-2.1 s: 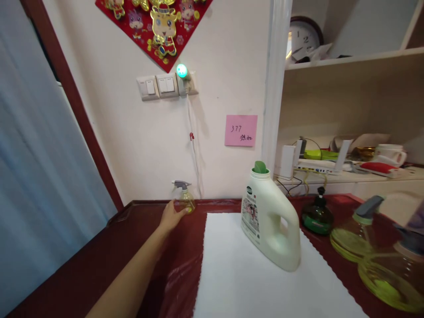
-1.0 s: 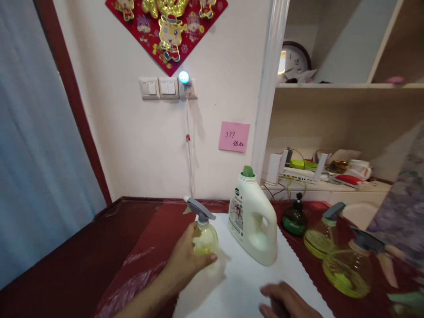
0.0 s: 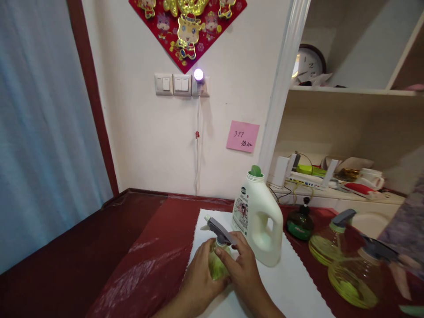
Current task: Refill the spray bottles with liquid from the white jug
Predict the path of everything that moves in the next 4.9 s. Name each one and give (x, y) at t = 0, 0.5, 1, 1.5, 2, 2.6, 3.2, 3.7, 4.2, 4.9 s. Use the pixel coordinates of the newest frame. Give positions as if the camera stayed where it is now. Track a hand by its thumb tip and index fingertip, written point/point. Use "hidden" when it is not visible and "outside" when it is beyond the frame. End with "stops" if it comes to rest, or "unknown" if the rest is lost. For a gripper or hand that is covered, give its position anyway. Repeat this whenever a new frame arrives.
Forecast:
gray trigger spray head with tube: (221, 232) (220, 231) (222, 231) (223, 232) (225, 234) (223, 233) (222, 238) (225, 242) (229, 239) (231, 239)
left hand: (228, 274)/(215, 240) (228, 274)/(217, 240) (227, 274)/(217, 241) (228, 276)/(220, 242) (229, 279)/(221, 243) (231, 278)/(222, 243) (231, 284)/(221, 246) unknown
right hand: (219, 247)/(218, 241) (219, 246)/(220, 241) (219, 245)/(220, 239) (219, 246)/(221, 243) (218, 247)/(224, 247) (219, 248)/(223, 247) (221, 251)/(219, 245) (219, 252)/(219, 243) (221, 248)/(228, 230) (225, 254)/(229, 232)

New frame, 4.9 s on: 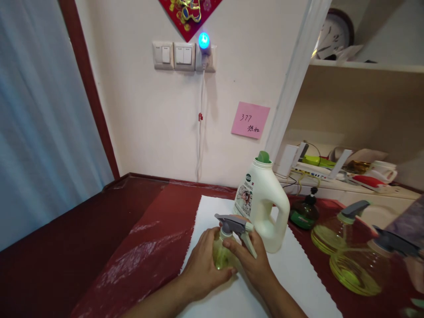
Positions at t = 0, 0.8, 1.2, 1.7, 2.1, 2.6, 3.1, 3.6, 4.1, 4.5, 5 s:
small translucent yellow bottle: (222, 252) (228, 253) (229, 255) (229, 253) (224, 248) (225, 247) (225, 243) (220, 239) stops
gray trigger spray head with tube: (233, 225) (240, 235) (250, 246) (319, 240) outside outside outside outside outside stops
white jug with green spout: (262, 204) (262, 204) (262, 204) (262, 204) (262, 204) (262, 204) (262, 204) (260, 202) (284, 213) (343, 313) (311, 293)
left hand: (234, 269)/(223, 230) (234, 274)/(227, 236) (236, 275)/(228, 236) (233, 269)/(225, 232) (231, 256)/(221, 226) (233, 252)/(220, 224) (233, 249)/(217, 220) (224, 246)/(213, 221) (225, 254)/(216, 224) (226, 255)/(216, 224) (228, 257)/(217, 225)
right hand: (226, 240)/(231, 218) (232, 259)/(237, 236) (256, 244)/(241, 250) (331, 246)/(291, 237) outside outside outside/(346, 313) (270, 196)/(279, 186) (293, 192)/(307, 175) (357, 312)/(329, 246) (335, 301)/(306, 249)

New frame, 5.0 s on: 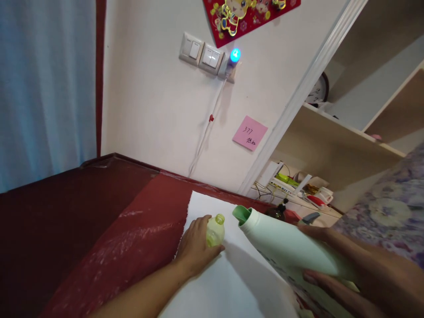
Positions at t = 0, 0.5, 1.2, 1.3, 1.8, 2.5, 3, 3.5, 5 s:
white jug with green spout: (300, 259) (284, 246) (278, 244) (277, 243) (276, 240) (277, 239) (277, 238) (278, 238) (282, 239)
right hand: (311, 265)/(295, 234) (291, 253)/(280, 224) unknown

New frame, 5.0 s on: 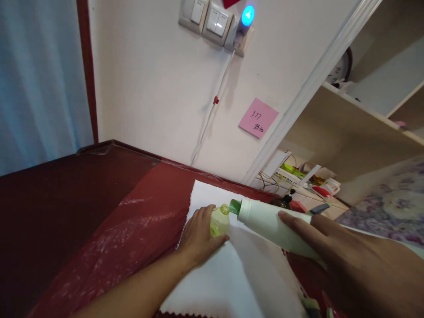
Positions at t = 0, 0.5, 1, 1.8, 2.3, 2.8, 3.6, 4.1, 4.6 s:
white jug with green spout: (294, 232) (296, 233) (301, 235) (305, 235) (305, 235) (305, 235) (297, 238) (292, 240) (263, 194)
left hand: (224, 236)/(215, 207) (225, 236)/(216, 208) (225, 235)/(216, 208) (225, 234)/(215, 207) (224, 235)/(215, 207) (224, 235)/(215, 207) (224, 234)/(215, 207) (224, 231)/(215, 206) (222, 228)/(212, 204)

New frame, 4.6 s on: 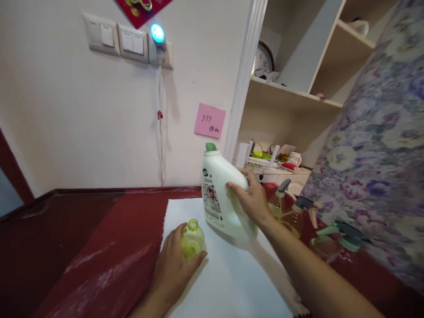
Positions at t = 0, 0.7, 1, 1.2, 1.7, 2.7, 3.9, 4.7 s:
gray trigger spray head with tube: (307, 291) (307, 291) (307, 291) (309, 296) (338, 297) (260, 206) (200, 215) (188, 214)
white jug with green spout: (227, 197) (214, 189) stops
right hand: (229, 181)/(235, 171) (256, 208)/(252, 201) (304, 264)/(298, 260) (308, 305)/(297, 267) (331, 301)/(319, 276) (239, 199)/(250, 208) (192, 220)/(197, 224) (185, 226)/(192, 220)

